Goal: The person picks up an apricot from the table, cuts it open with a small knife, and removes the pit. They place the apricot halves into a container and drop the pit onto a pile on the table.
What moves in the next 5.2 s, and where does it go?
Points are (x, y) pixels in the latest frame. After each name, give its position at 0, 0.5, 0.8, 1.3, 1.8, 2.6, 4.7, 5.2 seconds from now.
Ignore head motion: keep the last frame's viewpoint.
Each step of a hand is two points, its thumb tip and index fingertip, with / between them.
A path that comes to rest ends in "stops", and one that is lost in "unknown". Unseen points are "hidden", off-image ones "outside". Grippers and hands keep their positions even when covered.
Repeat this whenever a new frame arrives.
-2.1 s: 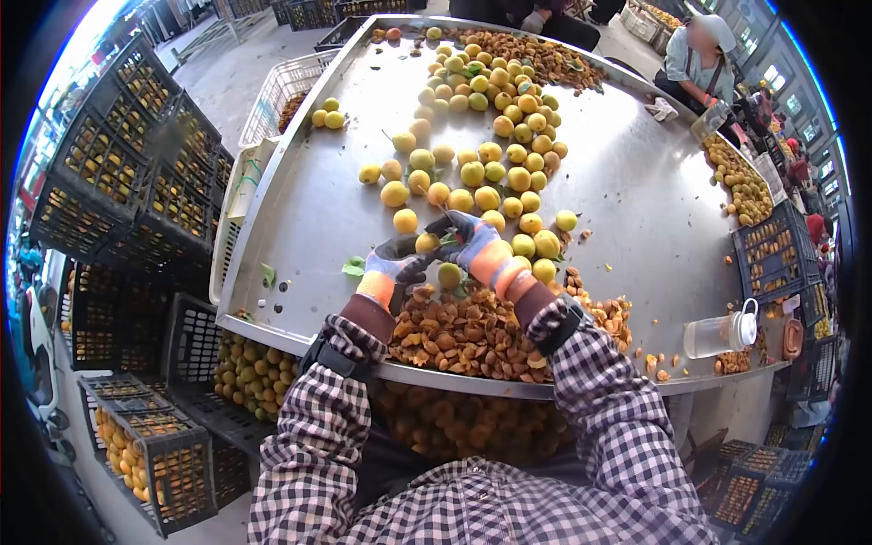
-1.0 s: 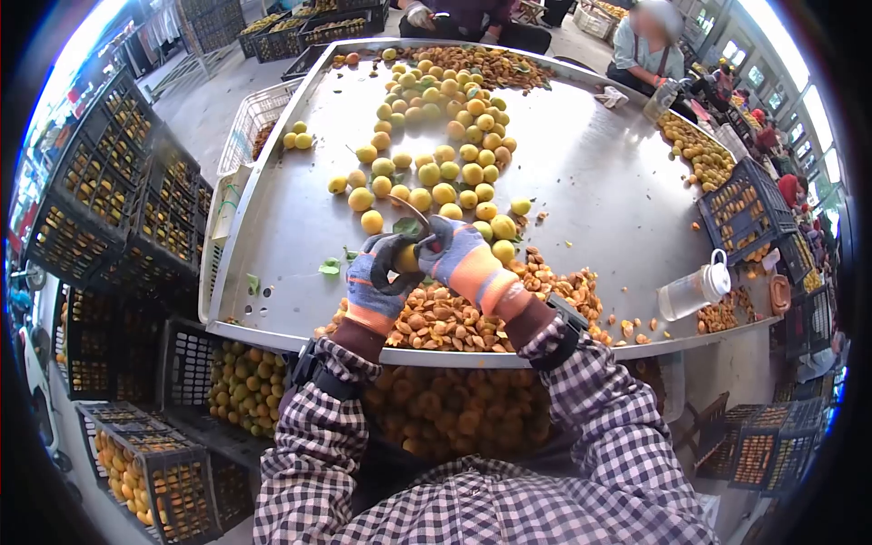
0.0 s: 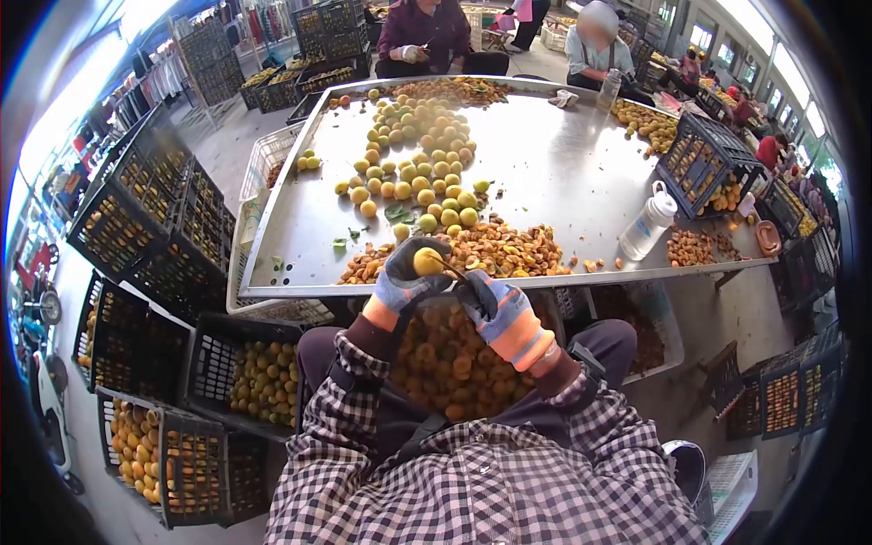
small curved knife: (452, 270) (478, 291) (484, 293) (517, 256) hidden hidden hidden hidden
yellow apricot: (428, 262) (459, 279) (467, 285) (497, 244) (489, 245) (545, 245) (528, 252) (531, 270)
left hand: (450, 280)/(443, 244) (482, 293)/(477, 263) (477, 299)/(478, 265) (501, 254)/(506, 233) (496, 246)/(502, 239) (566, 262)/(561, 241) (506, 259)/(507, 237) (520, 239)/(523, 221)
right hand: (464, 296)/(470, 288) (472, 323)/(475, 306) (479, 319)/(480, 304) (505, 286)/(507, 266) (484, 287)/(487, 262) (541, 286)/(539, 257) (529, 274)/(542, 247) (549, 276)/(552, 265)

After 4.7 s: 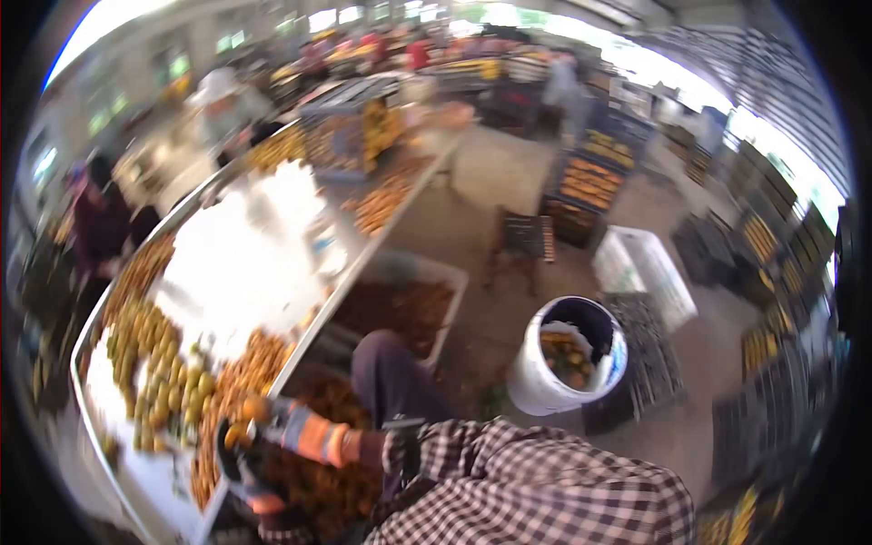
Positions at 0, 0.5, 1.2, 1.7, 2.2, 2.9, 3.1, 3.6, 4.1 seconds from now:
small curved knife: hidden hidden hidden (251, 363) (239, 364) (266, 394) (273, 406) (270, 367) (265, 382)
yellow apricot: (245, 422) (265, 425) (239, 429) (221, 432) (251, 456) (284, 453) (285, 456) (289, 455) (293, 454)
left hand: (239, 449)/(226, 426) (236, 410)/(225, 390) (249, 422)/(233, 405) (216, 431)/(212, 418) (255, 452)/(248, 436) (297, 450)/(281, 437) (297, 450)/(277, 439) (302, 447)/(287, 440) (307, 448)/(290, 439)
right hand: (263, 437)/(249, 405) (273, 425)/(269, 409) (258, 421)/(255, 413) (248, 389)/(248, 384) (230, 389)/(223, 381) (252, 432)/(237, 408) (259, 441)/(243, 424) (254, 399)/(245, 383) (252, 409)/(243, 394)

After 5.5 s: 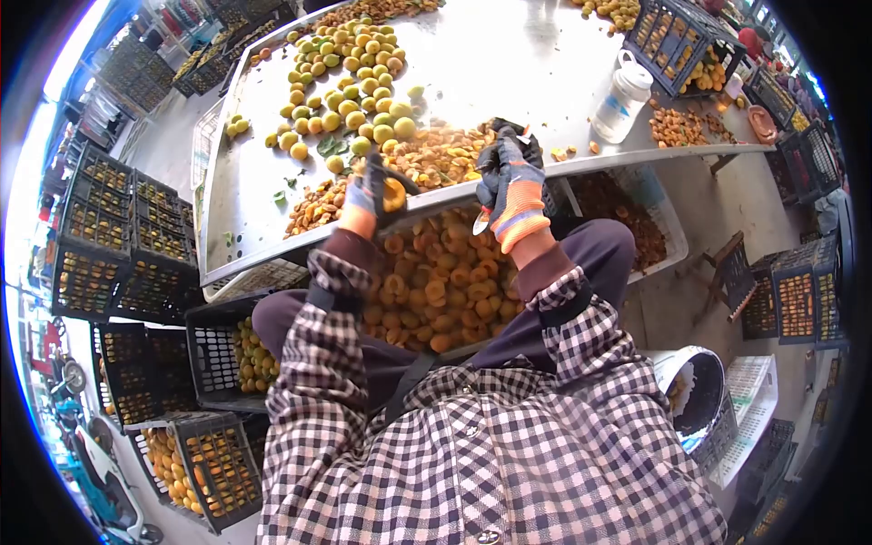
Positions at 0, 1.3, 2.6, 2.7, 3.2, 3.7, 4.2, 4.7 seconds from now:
small curved knife: (526, 138) (529, 168) (599, 154) (595, 150) (496, 84) (410, 49) hidden hidden
yellow-green apricot: (416, 93) (416, 93) (416, 93) (416, 93) (416, 93) (416, 93) (416, 93) (464, 103)
left hand: (391, 173)/(387, 175) (418, 284)/(410, 272) (480, 261)/(480, 253) (482, 256)/(480, 246) (397, 169)/(399, 154) (342, 183)/(344, 166) (322, 195)/(328, 176) (324, 189)/(330, 170)
right hand: (504, 133)/(500, 127) (511, 179)/(503, 172) (587, 162)/(573, 159) (580, 162)/(567, 152) (487, 102)/(475, 99) (417, 63)/(408, 59) (354, 50)/(343, 46) (373, 52)/(361, 49)

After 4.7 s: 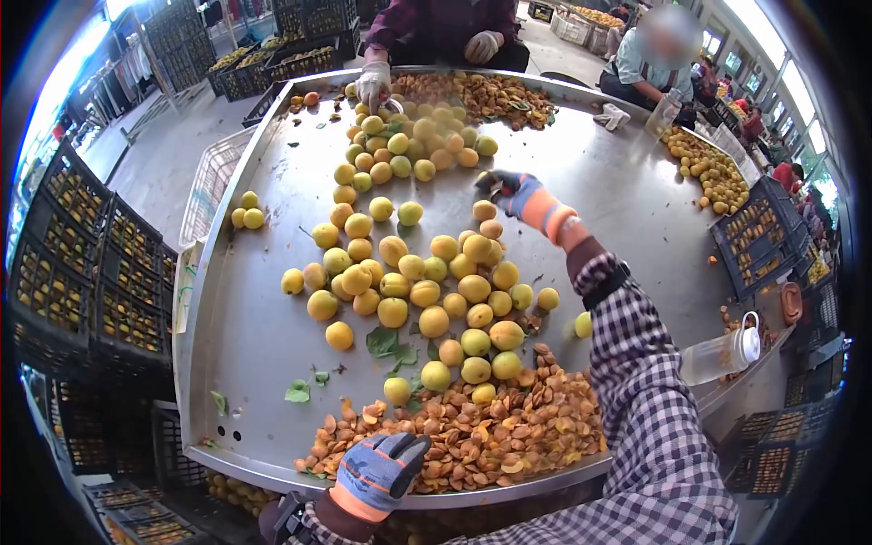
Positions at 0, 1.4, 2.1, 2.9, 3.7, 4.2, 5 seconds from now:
small curved knife: hidden (533, 532) outside outside outside outside outside
yellow-orange apricot: hidden (445, 542) outside outside outside outside outside
left hand: (411, 463)/(428, 443) outside/(445, 517) outside outside outside outside outside
right hand: (494, 203)/(478, 189) outside/(518, 535) outside outside outside outside outside

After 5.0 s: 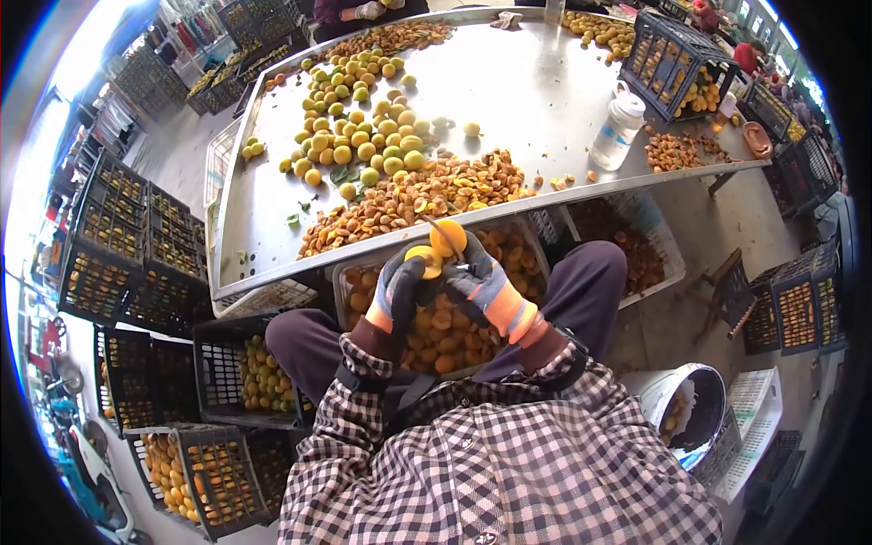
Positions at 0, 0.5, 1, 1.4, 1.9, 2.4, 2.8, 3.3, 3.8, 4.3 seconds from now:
small curved knife: (447, 241) (533, 201) (527, 193) (513, 141) (495, 122) (483, 108) (460, 103) (355, 111) (351, 101) (346, 88)
yellow-orange apricot: (424, 262) (434, 279) (450, 281) (437, 225) (403, 202) (380, 187) hidden hidden hidden hidden
left hand: (418, 258)/(436, 256) (443, 283)/(451, 263) (468, 284)/(467, 266) (453, 230)/(452, 213) (416, 173)/(417, 172) (377, 171)/(388, 176) (429, 253)/(435, 249) (424, 282)/(431, 268) (349, 169)/(351, 154) (316, 144)/(316, 135)
right hand: (446, 272)/(445, 239) (501, 215)/(493, 210) (495, 205)/(487, 192) (492, 137)/(482, 148) (457, 127)/(447, 128) (469, 106)/(463, 107) (447, 106)/(444, 107) (355, 130)/(356, 126) (334, 122)/(339, 112) (324, 123)/(329, 102)

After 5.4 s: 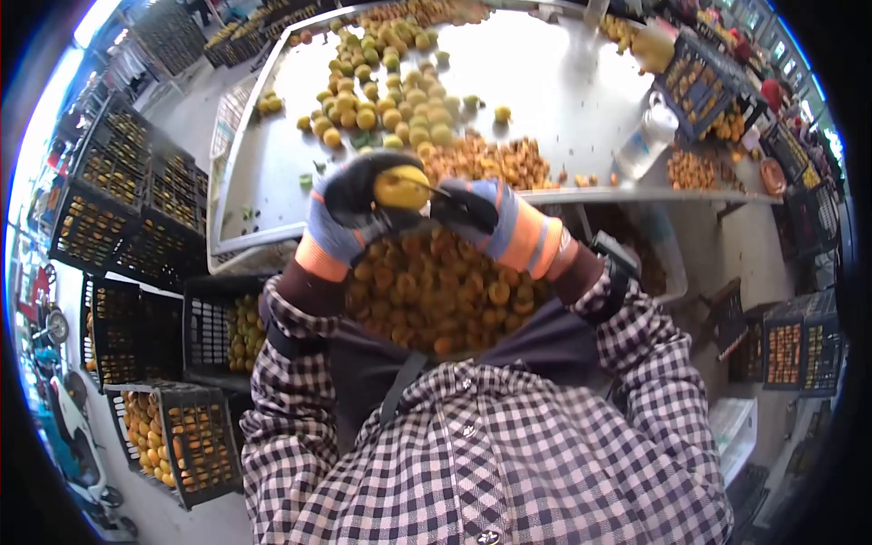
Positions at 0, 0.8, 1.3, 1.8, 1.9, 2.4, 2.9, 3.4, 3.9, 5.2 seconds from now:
small curved knife: (433, 191) (432, 148) (430, 142) hidden hidden hidden hidden hidden (467, 250) (568, 201)
large yellow apricot: (402, 189) (438, 174) (438, 174) (439, 194) (445, 201) (441, 208) (442, 227) (448, 255) (433, 281) (462, 290)
left hand: (417, 221)/(406, 160) (438, 182)/(435, 149) (429, 178)/(459, 168) (430, 192)/(462, 186) (437, 194)/(465, 188) (418, 199)/(465, 198) (443, 219)/(446, 213) (452, 261)/(448, 232) (438, 281)/(447, 255) (479, 299)/(477, 273)
right hand: (450, 223)/(437, 208) (462, 215)/(455, 186) (452, 234)/(451, 200) (456, 240)/(454, 220) (457, 242)/(460, 223) (451, 244)/(459, 220) (460, 260)/(458, 198) (446, 287)/(446, 262) (467, 283)/(466, 249) (529, 208)/(517, 203)

